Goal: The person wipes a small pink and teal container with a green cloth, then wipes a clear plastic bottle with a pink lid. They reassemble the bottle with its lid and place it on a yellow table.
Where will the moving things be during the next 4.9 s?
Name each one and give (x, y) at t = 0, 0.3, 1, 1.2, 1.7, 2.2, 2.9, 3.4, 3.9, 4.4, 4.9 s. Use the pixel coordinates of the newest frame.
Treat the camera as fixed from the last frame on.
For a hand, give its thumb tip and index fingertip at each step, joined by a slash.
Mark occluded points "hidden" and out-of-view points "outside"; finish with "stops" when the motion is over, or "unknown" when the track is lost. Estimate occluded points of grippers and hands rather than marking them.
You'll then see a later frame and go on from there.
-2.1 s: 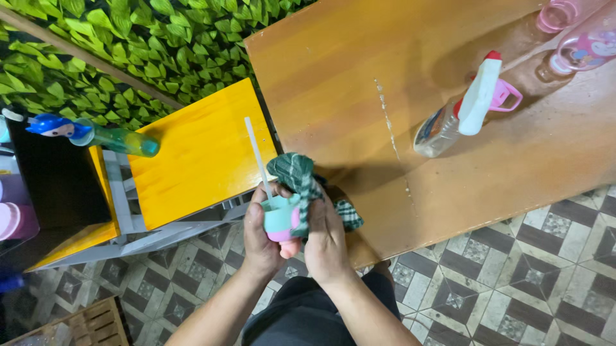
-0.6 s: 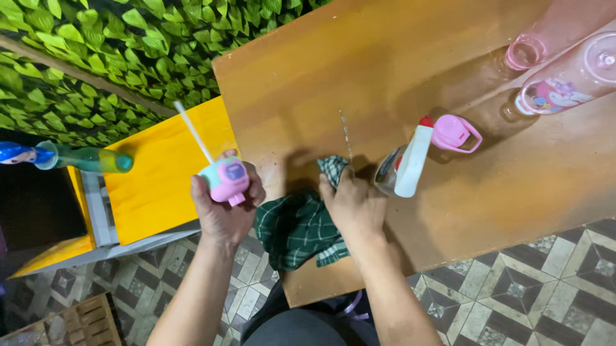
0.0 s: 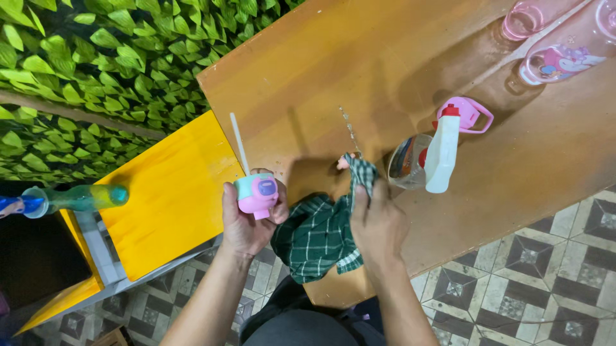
pink and teal bottle lid with straw: (257, 194) (301, 244) (331, 248) (329, 264) (249, 299) (237, 296) (263, 304) (256, 315) (220, 306) (195, 296) (226, 283)
green plaid cloth: (321, 229) (303, 225) (356, 265) (361, 276) (287, 288) (281, 290) (312, 299) (301, 284) (305, 304) (254, 300) (252, 300)
left hand: (220, 186)/(265, 180) (272, 213)/(297, 199) (330, 275)/(328, 219) (340, 295)/(318, 232) (247, 322)/(235, 290) (226, 345)/(210, 320) outside/(236, 300) outside/(253, 300) (184, 277)/(221, 258) (174, 279)/(209, 267) (183, 274)/(221, 246)
right hand: (358, 185)/(370, 187) (313, 226)/(308, 206) (354, 270)/(354, 255) (354, 288)/(351, 271) (272, 323)/(269, 309) (255, 323)/(250, 317) (311, 280)/(304, 269) (288, 280)/(284, 269) (252, 327)/(241, 317) (229, 338)/(209, 340) (247, 308)/(239, 304)

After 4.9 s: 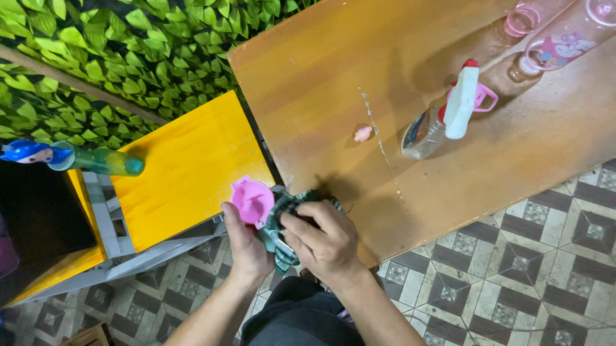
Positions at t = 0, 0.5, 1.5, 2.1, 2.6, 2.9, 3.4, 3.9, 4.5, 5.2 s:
pink and teal bottle lid with straw: (260, 212) (270, 199) (225, 203) (219, 221) (297, 228) (326, 223) (288, 212) (250, 200) (248, 221) (319, 224)
green plaid cloth: (289, 221) (303, 214) (280, 221) (277, 230) (327, 225) (353, 235) (325, 229) (268, 200) (270, 204) (338, 193)
left hand: (216, 206)/(251, 188) (242, 193)/(281, 187) (191, 214)/(236, 197) (179, 228)/(207, 206) (264, 215)/(279, 203) (318, 234)/(323, 204) (268, 200)/(285, 194) (232, 200)/(244, 189) (238, 209)/(243, 200) (298, 234)/(308, 216)
right hand: (282, 231)/(279, 220) (303, 225)/(305, 216) (245, 247)/(240, 241) (266, 248)/(262, 241) (329, 230)/(324, 218) (340, 220)/(340, 213) (328, 219)/(326, 208) (258, 223)/(261, 205) (266, 232)/(260, 208) (338, 205)/(347, 197)

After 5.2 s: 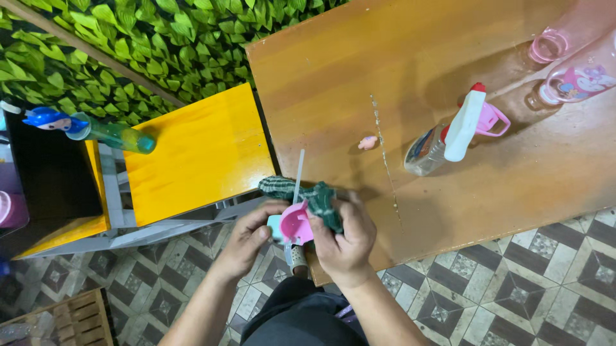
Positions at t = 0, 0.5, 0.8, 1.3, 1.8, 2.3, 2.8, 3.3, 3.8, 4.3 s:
pink and teal bottle lid with straw: (292, 226) (271, 221) (233, 210) (221, 206) (213, 212) (232, 217) (223, 194) (219, 190) (226, 205) (270, 215)
green plaid cloth: (313, 199) (287, 191) (272, 210) (252, 204) (215, 208) (242, 184) (238, 175) (236, 170) (249, 207) (299, 221)
left hand: (270, 233)/(286, 217) (262, 232)/(266, 223) (201, 210)/(230, 202) (217, 234)/(226, 190) (205, 235)/(231, 194) (227, 245)/(237, 194) (211, 209)/(227, 184) (209, 203)/(212, 197) (233, 243)/(217, 193) (269, 238)/(260, 197)
right hand: (310, 211)/(320, 204) (289, 208)/(294, 196) (255, 260)/(243, 254) (242, 240)/(239, 215) (224, 248)/(206, 223) (250, 222)/(239, 175) (224, 213)/(222, 184) (224, 202)/(228, 172) (218, 216)/(248, 185) (276, 235)/(287, 192)

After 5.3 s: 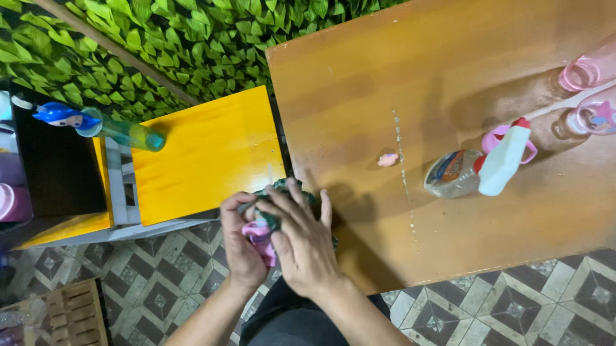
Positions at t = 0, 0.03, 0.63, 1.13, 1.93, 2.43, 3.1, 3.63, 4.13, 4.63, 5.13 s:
pink and teal bottle lid with straw: (261, 236) (261, 235) (166, 194) (186, 216) (299, 256) (280, 252) (165, 259) (164, 261) (261, 257) (307, 252) (295, 268)
green plaid cloth: (281, 200) (282, 197) (231, 192) (231, 190) (300, 213) (294, 230) (229, 226) (205, 253) (294, 260) (325, 261) (306, 253)
left hand: (229, 240)/(247, 203) (236, 244)/(250, 205) (149, 190)/(176, 171) (165, 209)/(186, 178) (249, 260)/(255, 219) (215, 238)/(245, 206) (149, 208)/(187, 202) (148, 217)/(192, 198) (214, 233)/(238, 214) (274, 271)/(262, 217) (271, 271)/(276, 213)
right hand: (271, 231)/(262, 203) (269, 223)/(260, 200) (179, 219)/(201, 179) (216, 213)/(216, 182) (307, 265)/(292, 223) (291, 300)/(280, 244) (199, 290)/(188, 273) (205, 266)/(209, 251) (255, 277)/(287, 230) (288, 272)/(315, 234) (302, 274)/(296, 256)

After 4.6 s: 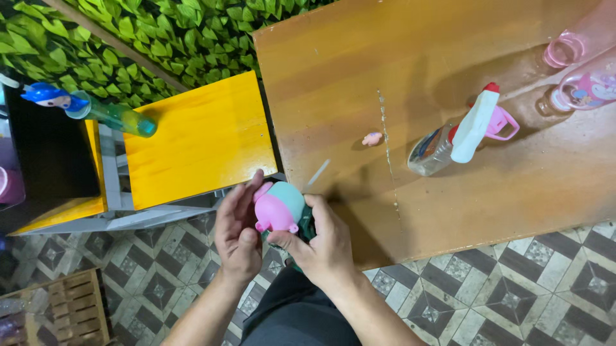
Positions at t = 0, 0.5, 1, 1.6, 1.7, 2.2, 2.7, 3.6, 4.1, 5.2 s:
pink and teal bottle lid with straw: (278, 209) (261, 215) (244, 193) (274, 172) (283, 147) (325, 107) (316, 108) stops
green plaid cloth: (304, 228) (279, 211) (292, 229) (306, 241) (329, 251) (355, 226) (347, 220) (384, 204) (374, 206) (368, 200)
pink bottle lid with loop handle: (500, 122) (500, 122) (500, 122) (500, 122) (500, 122) (500, 122) (500, 122) (500, 122) (478, 134) (318, 195)
left hand: (251, 234)/(242, 185) (249, 234)/(256, 182) (230, 214)/(241, 174) (270, 187)/(264, 155) (284, 156)/(273, 131) (330, 119)/(309, 89) (324, 131)/(293, 93) (377, 217)/(367, 192) (380, 204)/(365, 191) (288, 178)/(323, 172)
right hand: (266, 236)/(295, 203) (276, 234)/(268, 214) (306, 223)/(317, 205) (323, 226)/(352, 208) (373, 230)/(409, 216) (355, 209)/(366, 173) (366, 208)/(373, 197) (472, 180)/(509, 153) (475, 154)/(486, 130) (415, 150)/(459, 101)

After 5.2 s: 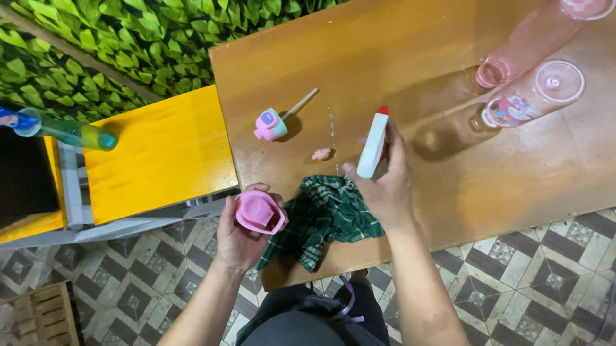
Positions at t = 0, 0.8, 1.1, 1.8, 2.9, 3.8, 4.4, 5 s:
green plaid cloth: (322, 216) (322, 216) (322, 216) (322, 216) (204, 267) outside (139, 321) (140, 337)
pink bottle lid with loop handle: (258, 211) (263, 196) (282, 213) (270, 231) hidden hidden outside outside
clear spray bottle with white trigger head: (373, 151) (348, 233) (374, 227) (426, 137) (401, 151) stops
left hand: (226, 197)/(264, 189) (236, 192)/(269, 172) (262, 225)/(288, 192) (250, 242)/(264, 204) (150, 311)/(173, 267) outside outside/(129, 319) outside/(164, 312)
right hand: (345, 168)/(384, 121) (318, 252)/(310, 221) (346, 249)/(336, 218) (401, 145)/(446, 102) outside/(146, 314) outside outside outside

